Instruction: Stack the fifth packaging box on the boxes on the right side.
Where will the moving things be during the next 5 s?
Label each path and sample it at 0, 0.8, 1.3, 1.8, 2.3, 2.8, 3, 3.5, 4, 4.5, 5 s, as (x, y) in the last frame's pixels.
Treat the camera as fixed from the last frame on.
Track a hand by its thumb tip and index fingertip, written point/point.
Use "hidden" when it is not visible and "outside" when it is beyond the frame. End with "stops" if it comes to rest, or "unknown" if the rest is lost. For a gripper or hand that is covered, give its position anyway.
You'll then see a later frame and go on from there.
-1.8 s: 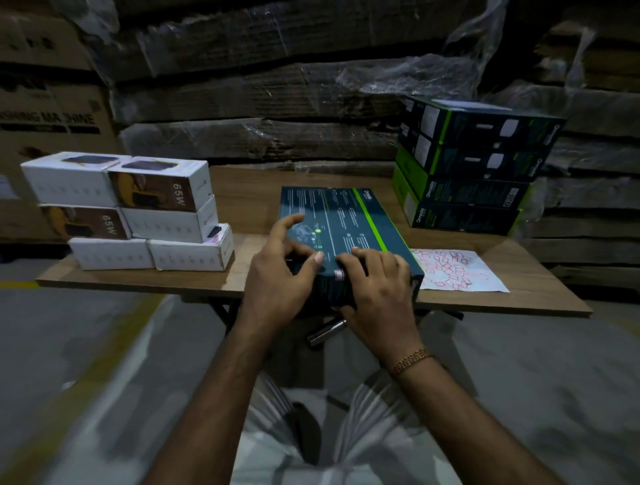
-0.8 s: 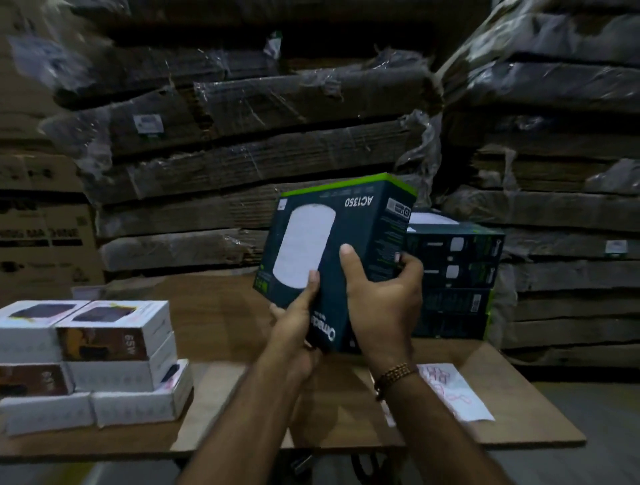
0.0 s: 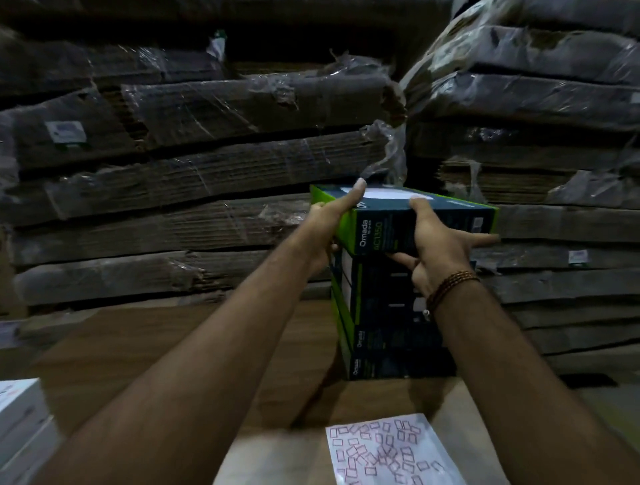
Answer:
dark teal and green Omada box: (405, 218) (410, 236) (408, 238) (406, 236) (407, 236) (406, 236) (406, 237) (400, 236) stops
left hand: (365, 184)/(359, 208) (399, 245)/(346, 216) (395, 269)/(369, 254) (385, 260)/(361, 250) (385, 258)/(366, 248) (386, 256)/(362, 245) (387, 265)/(357, 241) (353, 293)/(336, 273) (352, 334)/(335, 302) (305, 334)/(293, 303) (299, 334)/(287, 307)
right hand: (415, 201)/(493, 241) (434, 241)/(486, 255) (442, 252)/(467, 254) (433, 254)/(460, 258) (436, 258)/(462, 255) (435, 258)/(466, 256) (435, 259)/(467, 254) (410, 303)/(420, 301) (415, 370)/(421, 356) (415, 361)/(429, 352) (413, 350)/(427, 352)

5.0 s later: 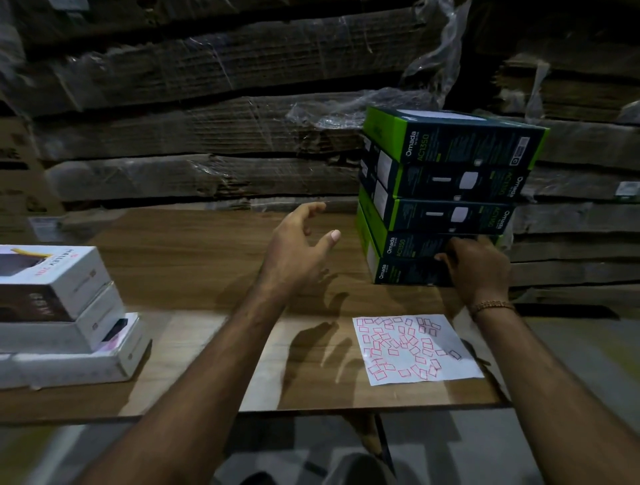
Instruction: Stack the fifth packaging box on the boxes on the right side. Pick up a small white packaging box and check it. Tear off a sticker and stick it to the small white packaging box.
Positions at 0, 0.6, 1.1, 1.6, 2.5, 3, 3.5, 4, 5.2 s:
small white 65W charger box: (50, 282) (50, 282) (50, 282) (68, 268) (197, 261) (272, 307) (276, 308) (277, 306) (273, 315)
left hand: (337, 230)/(324, 204) (311, 214)/(295, 188) (110, 227)/(98, 193) outside (109, 310)/(107, 270) (251, 344)/(236, 292) (260, 354)/(246, 306) (271, 356)/(245, 295) (381, 353)/(397, 343)
right hand: (443, 260)/(457, 262) (392, 256)/(402, 265) (208, 275)/(218, 273) (12, 316)/(95, 225) (157, 277)/(205, 221) (243, 329)/(273, 263) (258, 348)/(294, 279) (292, 342)/(314, 281) (449, 374)/(446, 356)

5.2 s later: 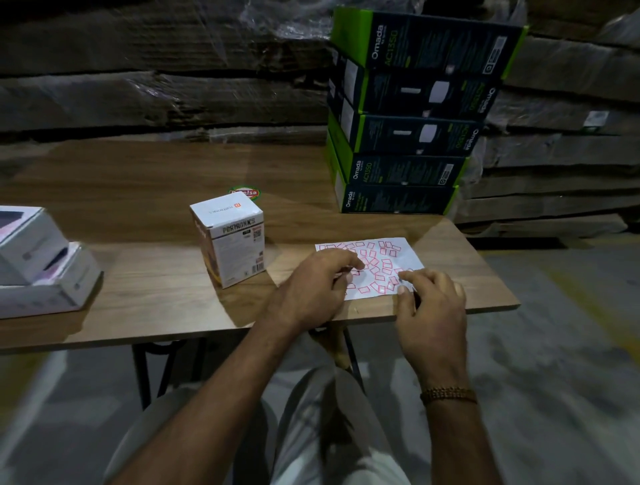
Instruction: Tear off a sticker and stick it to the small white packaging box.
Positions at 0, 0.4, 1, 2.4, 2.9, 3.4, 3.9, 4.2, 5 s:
small red-bordered sticker: hidden hidden hidden (406, 268) (401, 266) (326, 236) (311, 224) (303, 228) (316, 226)
left hand: (344, 273)/(359, 264) (341, 270)/(358, 264) (354, 274)/(361, 262) (356, 275)/(365, 264) (335, 256)/(349, 241) (255, 251)/(152, 190) (235, 248)/(192, 210) (239, 242)/(182, 204) (209, 214)/(238, 224)
right hand: (407, 288)/(406, 273) (398, 279)/(398, 277) (400, 273)/(403, 276) (412, 264)/(410, 271) (405, 262)/(403, 267) (338, 235)/(335, 241) (321, 228)/(319, 230) (312, 231)/(312, 232) (327, 228)/(323, 232)

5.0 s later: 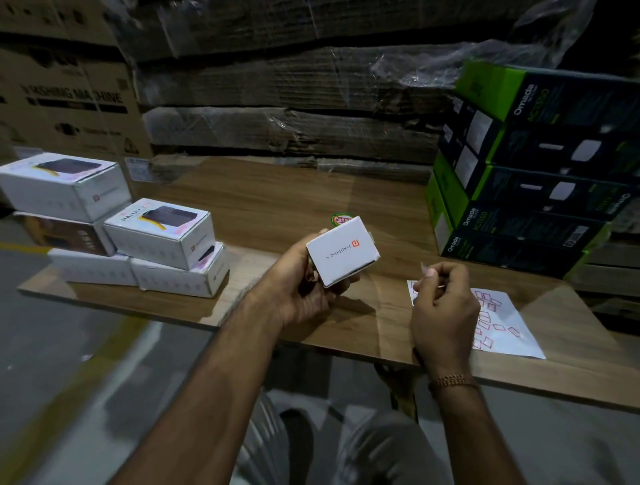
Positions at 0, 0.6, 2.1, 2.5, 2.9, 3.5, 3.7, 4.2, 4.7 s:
small white 65W charger box: (341, 255) (337, 251) (350, 261) (353, 261) (356, 261) stops
small red-bordered sticker: (424, 267) (423, 268) (420, 269) (391, 239) (375, 242) (367, 246) stops
left hand: (332, 239)/(354, 252) (330, 228)/(305, 221) (352, 274)/(323, 223) (335, 243)/(319, 204) (343, 248)/(353, 233) (345, 250)/(361, 230) (346, 251)/(363, 235) (346, 250)/(364, 239) (343, 249)/(360, 240)
right hand: (436, 272)/(431, 274) (434, 272)/(430, 274) (430, 273)/(428, 274) (402, 245)/(402, 245) (386, 247)/(385, 241) (381, 249)/(380, 243) (379, 249)/(379, 242) (380, 254)/(380, 245) (372, 274)/(371, 254)

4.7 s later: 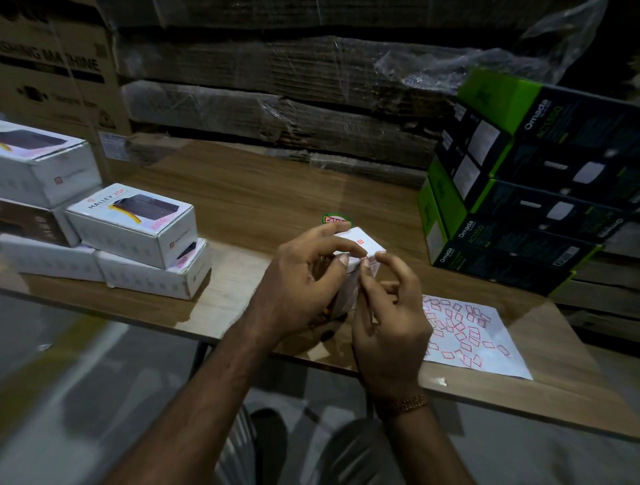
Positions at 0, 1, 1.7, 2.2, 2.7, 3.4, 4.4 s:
left hand: (339, 257)/(358, 250) (341, 258)/(358, 243) (355, 257)/(356, 230) (349, 252)/(356, 231) (344, 252)/(354, 231) (346, 251)/(355, 230) (316, 236)/(321, 254)
right hand: (368, 285)/(368, 264) (374, 289)/(380, 254) (371, 258)/(373, 258) (365, 257)/(372, 257) (369, 269)/(362, 255) (364, 262)/(363, 253) (338, 315)/(372, 263)

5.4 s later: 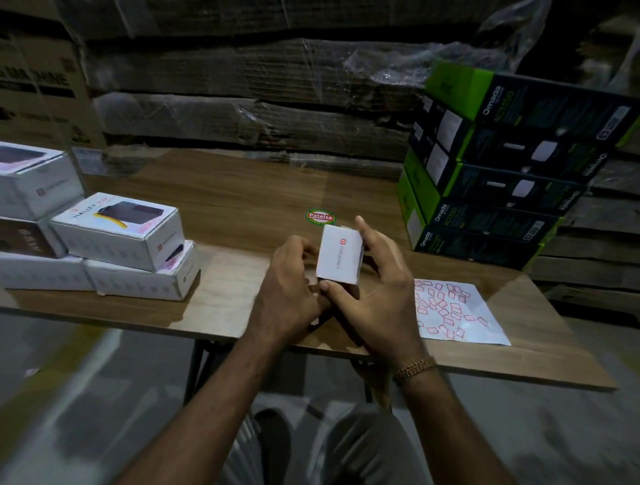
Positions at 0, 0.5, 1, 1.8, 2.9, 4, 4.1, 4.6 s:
small white 65W charger box: (340, 257) (346, 256) (344, 262) (353, 267) (353, 267) (353, 267) (353, 267) (362, 268)
small red-bordered sticker: hidden hidden hidden hidden hidden (471, 322) (467, 318) (376, 284)
left hand: (338, 292)/(318, 249) (355, 300)/(325, 252) (362, 289)/(338, 256) (429, 324)/(451, 275) (436, 331)/(452, 279) (431, 313)/(464, 286) (410, 302)/(448, 273) (346, 261)/(361, 247)
right hand: (326, 284)/(363, 219) (366, 282)/(354, 240) (396, 281)/(393, 253) (484, 320)/(481, 306) (463, 323)/(462, 321) (476, 320)/(477, 321) (468, 316)/(473, 319) (376, 285)/(371, 295)

